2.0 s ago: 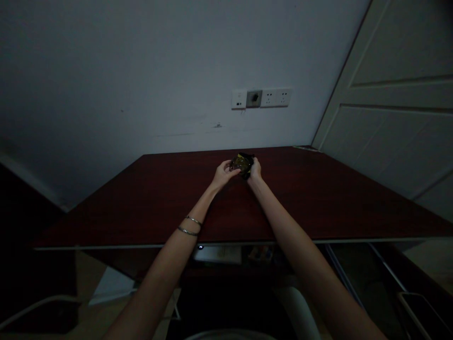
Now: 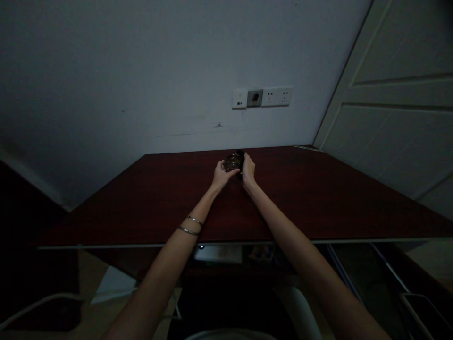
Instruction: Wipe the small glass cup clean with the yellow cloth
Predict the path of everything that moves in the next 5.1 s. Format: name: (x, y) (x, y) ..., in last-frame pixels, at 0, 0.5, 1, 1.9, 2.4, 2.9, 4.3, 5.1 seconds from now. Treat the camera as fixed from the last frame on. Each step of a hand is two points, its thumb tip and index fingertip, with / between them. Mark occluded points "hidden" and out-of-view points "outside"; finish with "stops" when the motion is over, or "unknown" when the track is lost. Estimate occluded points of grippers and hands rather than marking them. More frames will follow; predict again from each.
small glass cup: (231, 164) (228, 162) (226, 166) (226, 173) (222, 172) (219, 171) (225, 168) (233, 174)
yellow cloth with dark backing: (240, 162) (242, 163) (246, 152) (226, 161) (227, 166) (219, 173) (222, 173) (234, 161)
left hand: (239, 170)/(228, 161) (232, 161)/(230, 160) (216, 157)/(234, 161) (221, 162)/(231, 168) unknown
right hand: (245, 154)/(241, 155) (249, 152)/(241, 154) (248, 146)/(247, 146) (236, 167)/(218, 161) (231, 173)/(222, 166) (221, 176)/(215, 170) (230, 180)/(216, 174) (243, 166)/(228, 159)

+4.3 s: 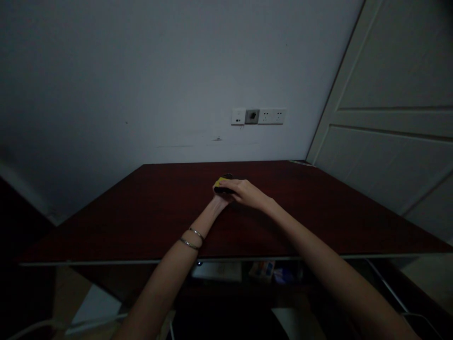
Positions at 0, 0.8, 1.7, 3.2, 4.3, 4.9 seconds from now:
small glass cup: (226, 181) (234, 187) (223, 181) (227, 172) (240, 179) (286, 180)
yellow cloth with dark backing: (224, 186) (235, 175) (226, 188) (234, 204) stops
left hand: (222, 180)/(227, 180) (229, 178)/(241, 183) (216, 179)/(224, 180) (219, 171)/(224, 169) (233, 188)/(240, 176) (290, 190)/(285, 180)
right hand: (231, 193)/(218, 187) (243, 180)/(230, 173) (231, 193)/(223, 184) (230, 178)/(232, 170) (247, 187)/(246, 171) (295, 188)/(290, 171)

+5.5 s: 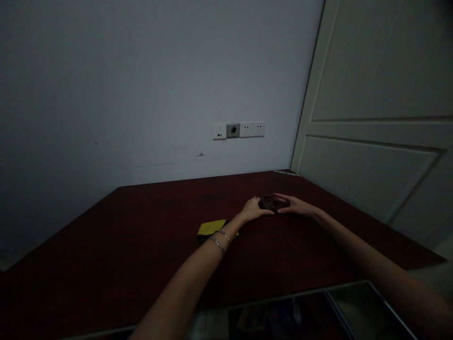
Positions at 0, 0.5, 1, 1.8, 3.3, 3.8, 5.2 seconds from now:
small glass cup: (269, 203) (268, 204) (269, 205) (269, 205) (269, 205) (271, 204) (167, 210)
right hand: (279, 211)/(272, 193) (279, 212)/(272, 193) (281, 209)/(275, 191) (228, 195)/(226, 185) (279, 198)/(280, 171) (277, 215)/(277, 188) (167, 221)/(180, 190)

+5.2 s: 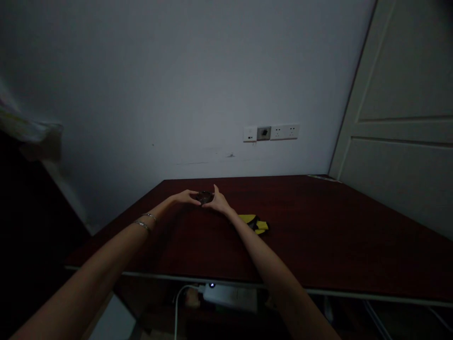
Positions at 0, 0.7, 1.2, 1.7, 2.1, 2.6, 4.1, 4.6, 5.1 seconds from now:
yellow cloth with dark backing: (253, 224) (253, 224) (253, 224) (253, 224) (253, 224) (248, 224) (249, 225) (249, 225) (243, 228)
left hand: (199, 204)/(204, 196) (196, 211)/(202, 202) (196, 212)/(201, 205) (203, 197)/(205, 193) (255, 210)/(252, 211) (254, 218)/(254, 216) (214, 223)/(222, 225) (226, 220)/(230, 208) (213, 231)/(215, 228)
right hand: (204, 207)/(215, 184) (200, 213)/(211, 189) (200, 215)/(210, 191) (219, 202)/(220, 192) (263, 219)/(260, 217) (261, 226)/(258, 221) (285, 227)/(275, 225) (270, 225)/(263, 212) (271, 231)/(267, 227)

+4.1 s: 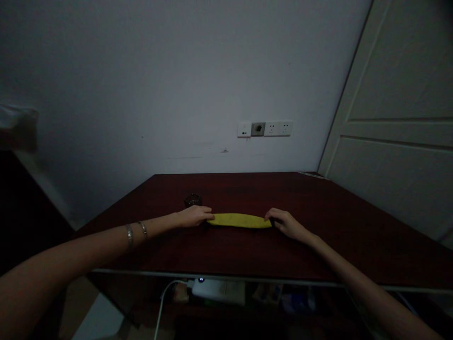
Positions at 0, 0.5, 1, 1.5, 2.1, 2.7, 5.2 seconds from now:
small glass cup: (193, 201) (193, 201) (193, 201) (193, 201) (193, 201) (192, 198) (241, 201)
yellow cloth with dark backing: (239, 221) (240, 221) (234, 224) (194, 212) (194, 206) (193, 205) (242, 210)
left hand: (205, 219)/(213, 221) (218, 216)/(222, 203) (204, 226)/(206, 223) (168, 219)/(169, 216) (175, 205)/(176, 206) (183, 198)/(183, 190) unknown
right hand: (274, 222)/(266, 221) (260, 220)/(255, 208) (261, 226)/(258, 222) (217, 209)/(215, 204) (217, 199)/(213, 197) (208, 194)/(203, 191) (251, 192)/(244, 195)

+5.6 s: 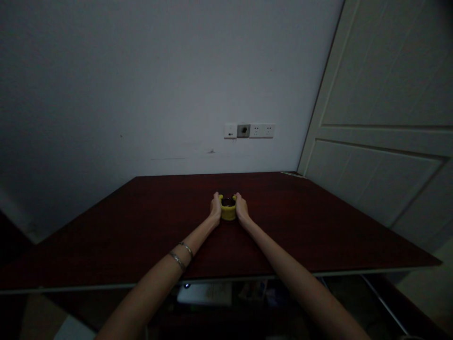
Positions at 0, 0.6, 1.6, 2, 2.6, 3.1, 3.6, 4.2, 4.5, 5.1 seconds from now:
yellow cloth with dark backing: (228, 212) (228, 212) (230, 192) (234, 183) (235, 186) (249, 186) (252, 189) (239, 186) (231, 197) (230, 200)
left hand: (217, 193)/(225, 197) (212, 192)/(218, 196) (208, 171)/(209, 168) (234, 181)/(233, 173) (232, 181)/(234, 178) (230, 213)/(221, 192) (233, 217)/(227, 199) (234, 212)/(227, 196) stops
right hand: (238, 194)/(231, 197) (239, 191)/(235, 189) (233, 185)/(234, 185) (237, 169)/(238, 170) (238, 190)/(237, 183) (251, 187)/(249, 185) (254, 189)/(251, 187) (245, 193)/(236, 180) (243, 203)/(227, 199) (239, 206)/(228, 208)

